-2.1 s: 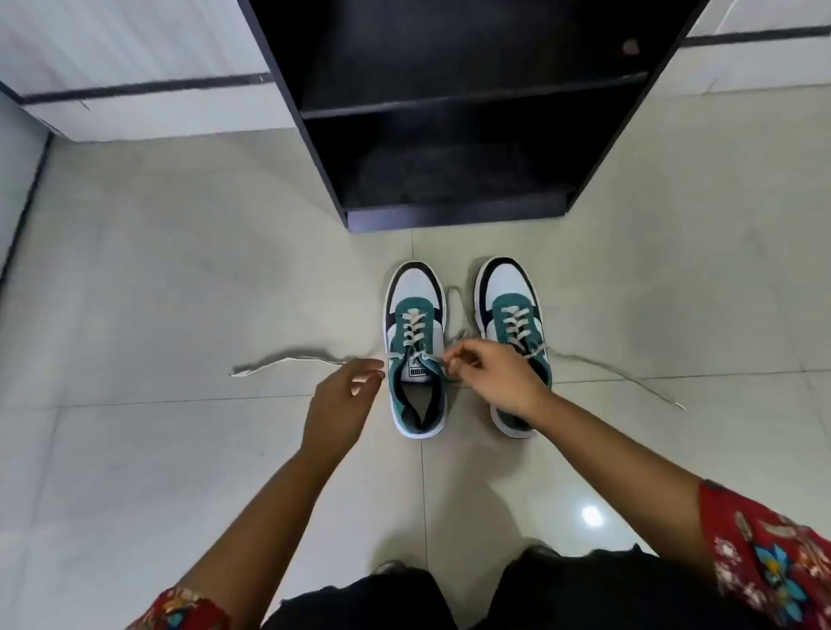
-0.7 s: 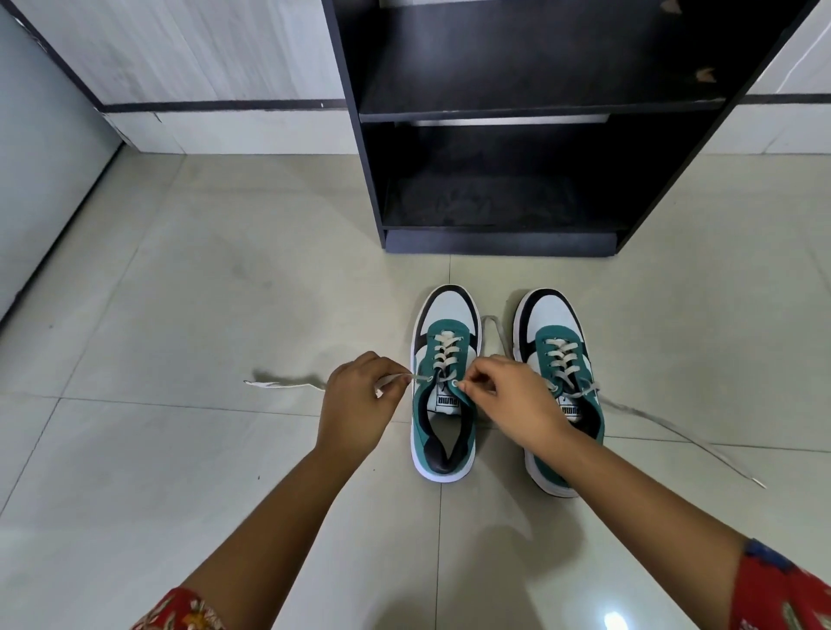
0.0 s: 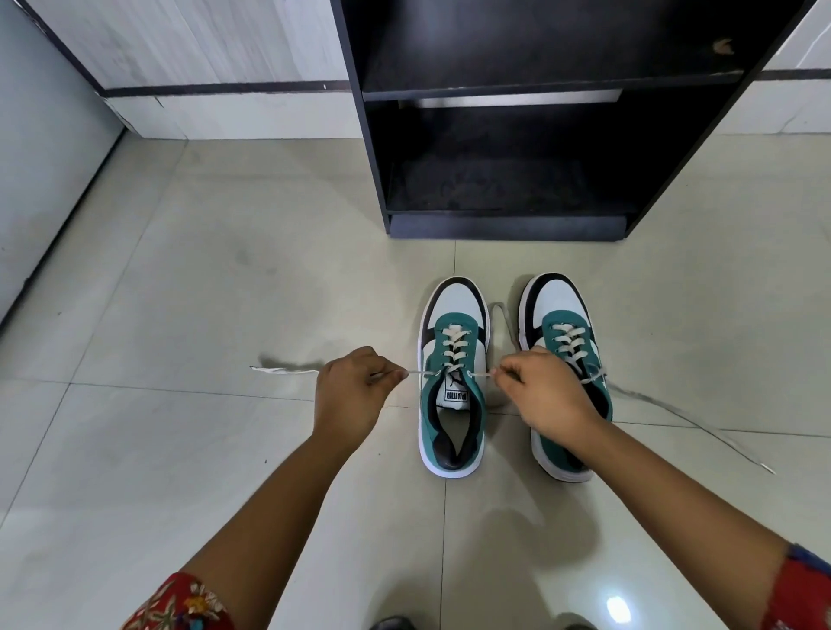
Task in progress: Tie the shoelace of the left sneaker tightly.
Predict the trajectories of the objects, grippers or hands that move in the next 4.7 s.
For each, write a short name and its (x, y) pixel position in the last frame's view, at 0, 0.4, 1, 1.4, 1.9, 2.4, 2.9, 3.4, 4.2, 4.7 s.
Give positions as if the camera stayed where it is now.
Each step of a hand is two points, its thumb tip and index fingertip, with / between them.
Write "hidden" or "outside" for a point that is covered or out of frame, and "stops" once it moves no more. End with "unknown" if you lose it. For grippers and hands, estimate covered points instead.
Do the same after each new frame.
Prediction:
teal and white sneaker: (453, 377) (453, 384) (452, 383) (443, 384) stops
left hand: (404, 368)/(403, 373) (376, 382)/(376, 384) (431, 362)/(449, 368) (406, 384)/(412, 385) (424, 306)/(442, 319) (425, 311)/(443, 318) (435, 337)/(431, 359) (432, 321)/(429, 329) (415, 379)/(423, 369) (422, 379)/(428, 375)
right hand: (496, 368)/(513, 393) (491, 382)/(498, 391) (473, 370)/(453, 366) (484, 374)/(472, 372) (441, 338)/(417, 350) (457, 375)/(439, 362) (454, 379)/(452, 325) (467, 344)/(464, 363) (435, 391)/(459, 389) (462, 394)/(461, 384)

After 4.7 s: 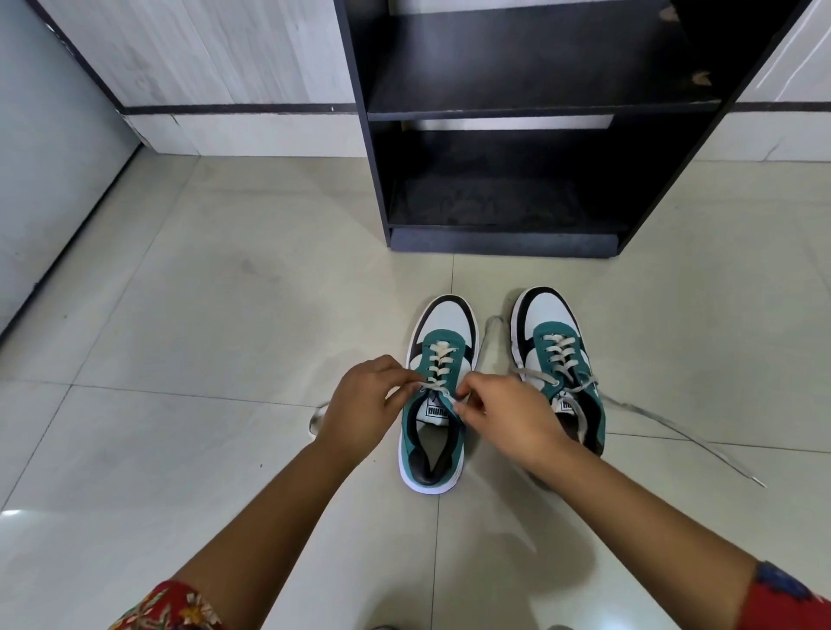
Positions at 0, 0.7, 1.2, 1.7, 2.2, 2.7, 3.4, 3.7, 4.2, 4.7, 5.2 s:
left hand: (417, 383)/(423, 380) (402, 388)/(405, 391) (399, 390)/(401, 398) (397, 375)/(399, 385) (413, 361)/(443, 351) (425, 357)/(434, 355) (430, 359)/(428, 366) (430, 368)/(425, 365) (425, 372)/(421, 367) (427, 371)/(415, 373) (385, 362)/(382, 370)
right hand: (456, 399)/(456, 390) (469, 395)/(477, 418) (470, 394)/(478, 423) (479, 368)/(478, 388) (458, 367)/(437, 351) (442, 368)/(434, 354) (443, 364)/(435, 349) (453, 360)/(447, 364) (451, 352)/(449, 362) (446, 382)/(452, 402) (487, 376)/(496, 391)

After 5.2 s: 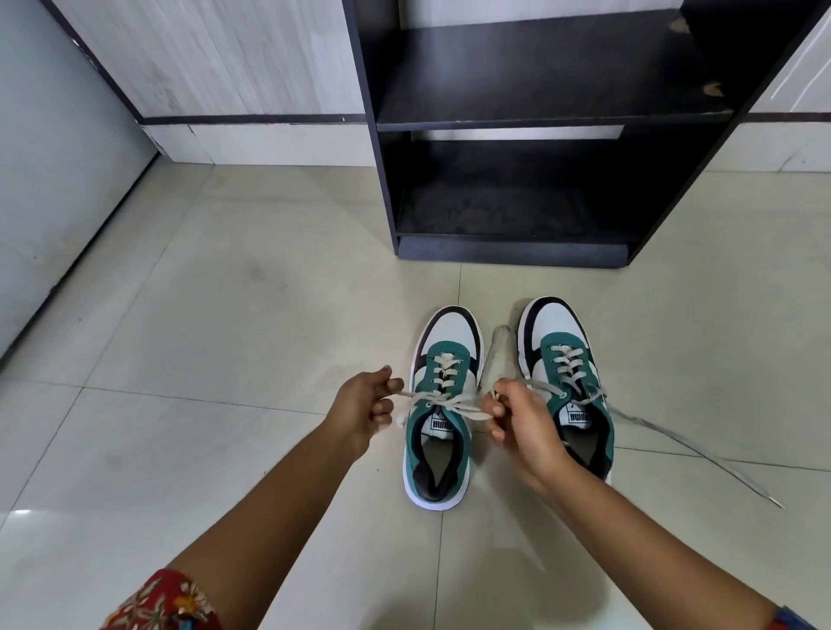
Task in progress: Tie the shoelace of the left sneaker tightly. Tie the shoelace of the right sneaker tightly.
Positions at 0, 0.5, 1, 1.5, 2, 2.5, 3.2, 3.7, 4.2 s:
teal and white sneaker: (441, 407) (440, 408) (439, 411) (413, 389) (414, 383) stops
left hand: (391, 371)/(387, 379) (388, 376)/(382, 377) (408, 392)/(402, 397) (383, 375)/(386, 381) (514, 372)/(524, 360) (558, 386)/(560, 372) (557, 386)/(553, 383) (517, 380)/(505, 387) (534, 382)/(518, 398)
right hand: (493, 387)/(502, 403) (476, 402)/(497, 424) (469, 442)/(487, 424) (406, 430)/(434, 374) (622, 389)/(607, 377) (605, 402)/(605, 403) (582, 395)/(595, 416) (618, 414)/(647, 437) (634, 399)/(631, 426)

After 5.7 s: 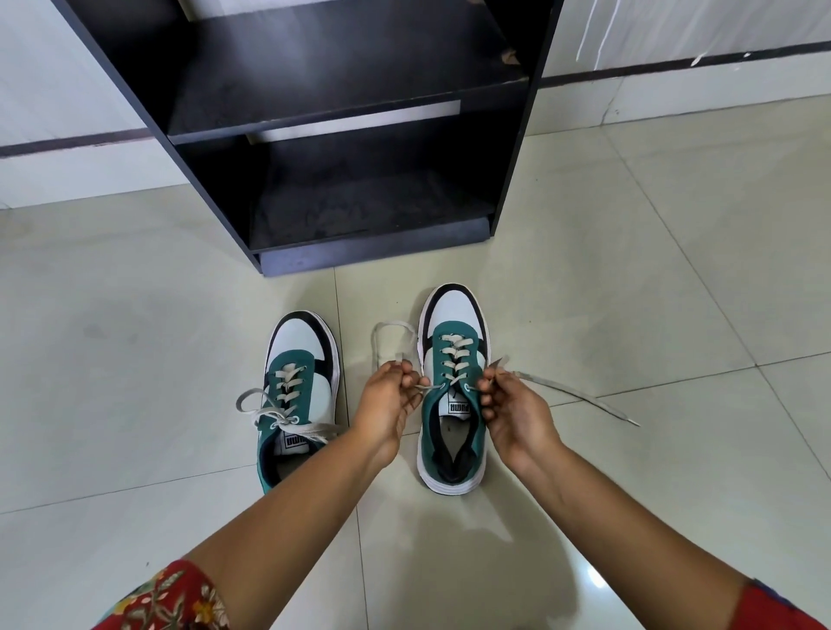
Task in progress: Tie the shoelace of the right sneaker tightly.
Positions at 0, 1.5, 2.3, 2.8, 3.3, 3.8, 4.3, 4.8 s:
left hand: (401, 365)/(414, 370) (407, 341)/(393, 374) (426, 381)/(429, 377) (431, 376)/(431, 375) (390, 393)/(400, 391) (385, 399)/(399, 401) (399, 379)/(409, 395) (415, 347)/(443, 341)
right hand: (494, 376)/(483, 375) (524, 329)/(524, 354) (464, 393)/(471, 394) (466, 385)/(463, 366) (478, 384)/(485, 395) (485, 389)/(493, 404) (491, 384)/(491, 403) (480, 362)/(457, 347)

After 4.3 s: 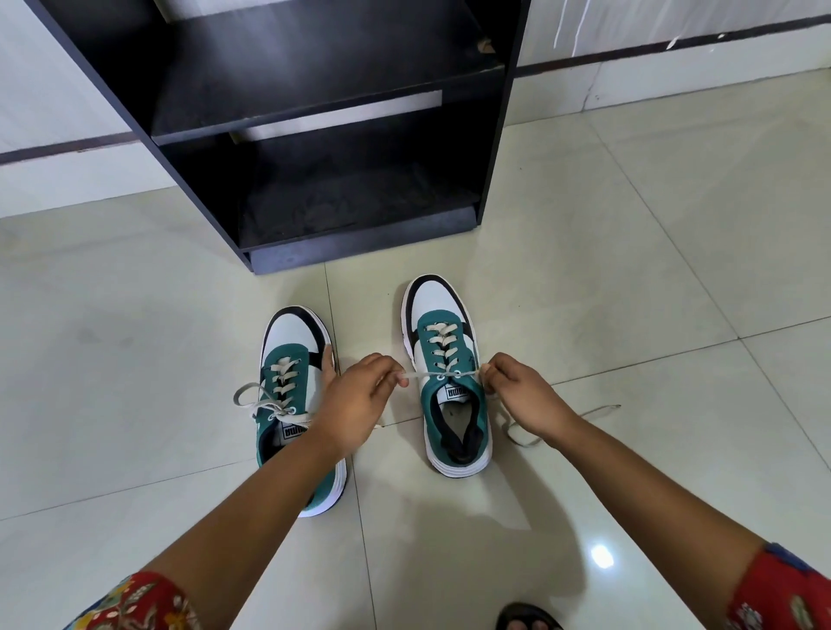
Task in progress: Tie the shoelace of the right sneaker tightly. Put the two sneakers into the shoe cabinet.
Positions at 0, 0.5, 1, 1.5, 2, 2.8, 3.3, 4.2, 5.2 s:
teal and white sneaker: (447, 375) (443, 375) (442, 375) (440, 375) (443, 375) (443, 377) (446, 376) (445, 381) (399, 370)
left hand: (392, 365)/(402, 381) (406, 333)/(433, 326) (436, 351)/(436, 322) (441, 348)/(429, 350) (432, 346)/(437, 334) (411, 344)/(401, 348) (399, 346)/(395, 354) (385, 362)/(376, 357) (325, 485)/(298, 490)
right hand: (482, 366)/(483, 384) (469, 345)/(447, 331) (445, 354)/(447, 350) (453, 336)/(452, 343) (452, 327)/(450, 334) (471, 368)/(480, 385) (497, 359)/(487, 369) (503, 350)/(504, 352) (424, 442)/(436, 430)

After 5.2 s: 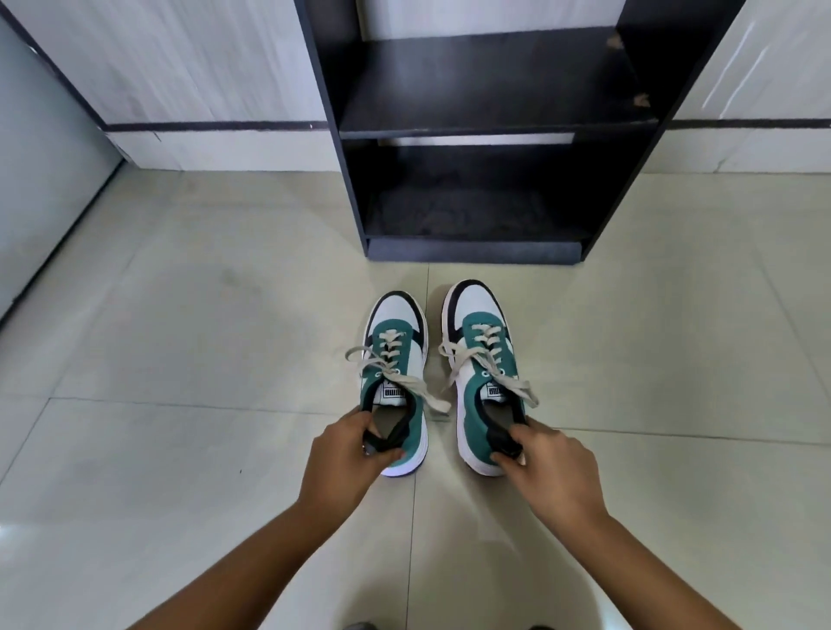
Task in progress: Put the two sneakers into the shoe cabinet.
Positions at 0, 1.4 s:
teal and white sneaker: (393, 381) outside
teal and white sneaker: (483, 375) outside
left hand: (402, 454)/(386, 448) outside
right hand: (497, 444)/(508, 438) outside

